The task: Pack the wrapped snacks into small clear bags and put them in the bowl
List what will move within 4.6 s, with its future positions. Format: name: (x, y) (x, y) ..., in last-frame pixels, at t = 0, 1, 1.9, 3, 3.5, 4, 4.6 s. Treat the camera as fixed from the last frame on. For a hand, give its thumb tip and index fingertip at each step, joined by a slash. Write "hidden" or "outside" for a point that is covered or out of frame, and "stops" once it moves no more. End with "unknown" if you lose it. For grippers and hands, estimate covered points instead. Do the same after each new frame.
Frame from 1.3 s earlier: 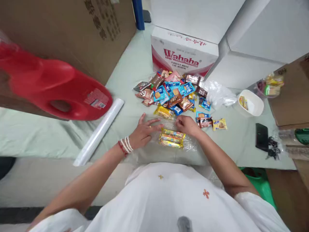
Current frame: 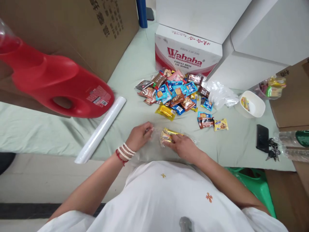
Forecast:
bundle of yellow snack sticks in clear wrap: (170, 137) (175, 138) (174, 135) (246, 105) (251, 105) stops
clear plastic film sheet: (227, 101) (227, 101) (227, 101) (227, 101) (222, 101) (196, 122) (195, 127)
left hand: (154, 129)/(154, 131) (173, 145)/(180, 140) (166, 137)/(162, 125) (151, 140)/(148, 136) (143, 141)/(142, 139) (184, 131)/(180, 130) (191, 126)/(184, 127)
right hand: (173, 147)/(163, 142) (189, 138)/(190, 139) (175, 133)/(171, 134) (253, 99)/(255, 99) (218, 106)/(219, 104) (199, 125)/(197, 128) (195, 136)/(195, 141)

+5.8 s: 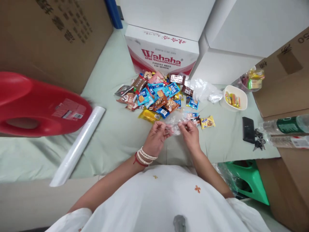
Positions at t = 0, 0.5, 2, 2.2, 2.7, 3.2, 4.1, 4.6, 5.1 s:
clear plastic film sheet: (176, 124) (166, 129) (163, 137) (161, 137) (167, 140) (161, 145) stops
yellow snack packet: hidden hidden hidden hidden hidden hidden hidden (159, 80) (186, 77)
left hand: (166, 123)/(163, 126) (160, 125)/(158, 129) (145, 127)/(149, 129) (139, 124)/(144, 125) (154, 143)/(155, 132) (152, 150)/(153, 136) stops
right hand: (179, 123)/(180, 125) (175, 125)/(175, 127) (180, 140)/(182, 137) (179, 139)/(183, 138) (183, 141)/(186, 141) (166, 109)/(161, 98) (160, 83)/(164, 86) (164, 84)/(162, 76) (180, 84)/(179, 81)

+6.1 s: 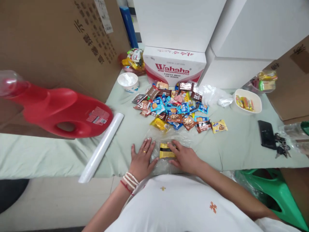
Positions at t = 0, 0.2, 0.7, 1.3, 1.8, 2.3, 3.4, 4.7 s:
yellow snack packet: (167, 150) (168, 151) (175, 152) (175, 152) (172, 153) (181, 147) (167, 156) (171, 154)
brown snack packet: (175, 119) (175, 119) (177, 120) (173, 156) (175, 151) (183, 145) (167, 152) (168, 149)
left hand: (156, 157)/(155, 141) (154, 156)/(156, 142) (151, 156)/(152, 142) (148, 157)/(149, 143) (151, 158)/(153, 145) (151, 159)/(153, 146) (145, 160)/(146, 161) (165, 156)/(170, 151)
right hand: (173, 159)/(168, 145) (173, 155)/(170, 143) (179, 125)/(174, 119) (177, 149)/(177, 143) (180, 157)/(176, 144) (185, 151)/(180, 139) (189, 160)/(186, 161) (171, 135)/(167, 137)

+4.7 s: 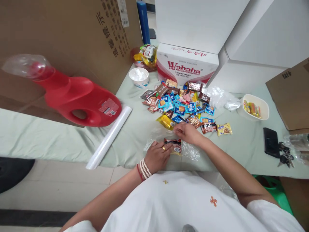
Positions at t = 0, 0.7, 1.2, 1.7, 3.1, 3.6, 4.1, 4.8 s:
clear plastic film sheet: (177, 147) (169, 144) (173, 140) (176, 142) (227, 126) (247, 102) (253, 101) (253, 101)
yellow snack packet: (176, 151) hidden hidden (174, 144) (227, 127) (247, 102) (253, 101) (253, 101)
brown snack packet: (173, 146) (169, 142) (169, 138) (169, 139) (225, 124) hidden hidden hidden
white paper cup: (139, 77) (139, 77) (139, 77) (139, 77) (139, 77) (139, 77) (140, 77) (183, 139)
crumpled wad of plastic film: (139, 75) (139, 75) (139, 75) (139, 75) (139, 75) (139, 75) (139, 74) (182, 139)
left hand: (169, 152)/(175, 148) (156, 145)/(152, 141) (172, 150)/(178, 145) (172, 151)/(178, 144) (186, 146)/(182, 142) (158, 145)/(155, 144) (147, 81)/(143, 83) (177, 149)/(182, 150)
right hand: (177, 132)/(173, 134) (173, 155)/(162, 150) (179, 156)/(169, 155) (185, 140)/(186, 142) (234, 125)/(230, 120) (257, 100)/(258, 100) (256, 138)/(255, 131) (204, 148)/(195, 142)

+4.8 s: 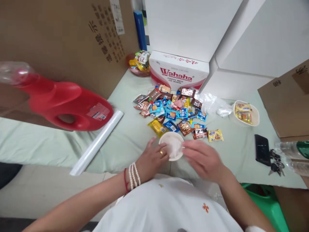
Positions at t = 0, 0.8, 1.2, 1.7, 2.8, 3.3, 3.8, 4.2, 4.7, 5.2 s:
white paper cup: (171, 146) (170, 150) (171, 151) (174, 148) (288, 98) (259, 93) stops
crumpled wad of plastic film: (171, 146) (168, 151) (170, 154) (247, 91) (217, 99) stops
pink bowl of snacks: (139, 63) (139, 63) (139, 63) (139, 63) (139, 63) (139, 63) (138, 62) (134, 82) (133, 88) (133, 88)
clear plastic film sheet: (224, 111) (224, 111) (224, 111) (224, 111) (224, 111) (224, 111) (224, 111) (224, 111) (223, 112) (193, 147)
left hand: (163, 156)/(169, 157) (157, 159)/(163, 160) (158, 154)/(166, 151) (164, 154)/(169, 157) (150, 144)/(156, 136) (135, 107)/(136, 107) (139, 75)/(136, 74) (144, 98)/(142, 95) (146, 140)/(149, 136) (193, 150)/(192, 147)
right hand: (188, 157)/(179, 150) (170, 153)/(164, 146) (173, 156)/(168, 152) (237, 93)/(243, 93) (292, 102)/(296, 100) (236, 152)/(235, 151) (243, 183)/(241, 181) (230, 143)/(227, 141) (225, 115)/(225, 117) (195, 147)/(195, 146)

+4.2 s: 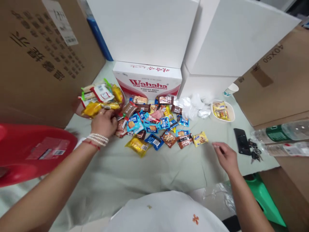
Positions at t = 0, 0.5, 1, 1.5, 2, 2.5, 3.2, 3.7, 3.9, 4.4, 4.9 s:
pink bowl of snacks: (99, 100) (99, 107) stops
clear plastic film sheet: (205, 113) (204, 115) (180, 161) (170, 157) (165, 157) (170, 148) (146, 158) (149, 159) (156, 157) (158, 165) (163, 173)
left hand: (116, 116)/(115, 112) (126, 168)/(129, 162) (181, 165)/(180, 160) (167, 165)/(164, 165) (152, 165)/(147, 155) (149, 150)/(150, 152) (130, 146)/(133, 152) (140, 153)/(145, 156) (135, 153)/(141, 155) (155, 166)/(151, 166) (138, 168)/(136, 170)
right hand: (215, 145)/(213, 144) (206, 117)/(206, 119) (183, 160)/(183, 157) (176, 160)/(177, 159) (181, 158)/(180, 160) (193, 152)/(193, 152) (171, 154)/(171, 156) (155, 163)/(156, 156) (170, 153)/(169, 150) (169, 158)/(167, 156) (189, 154)/(187, 155)

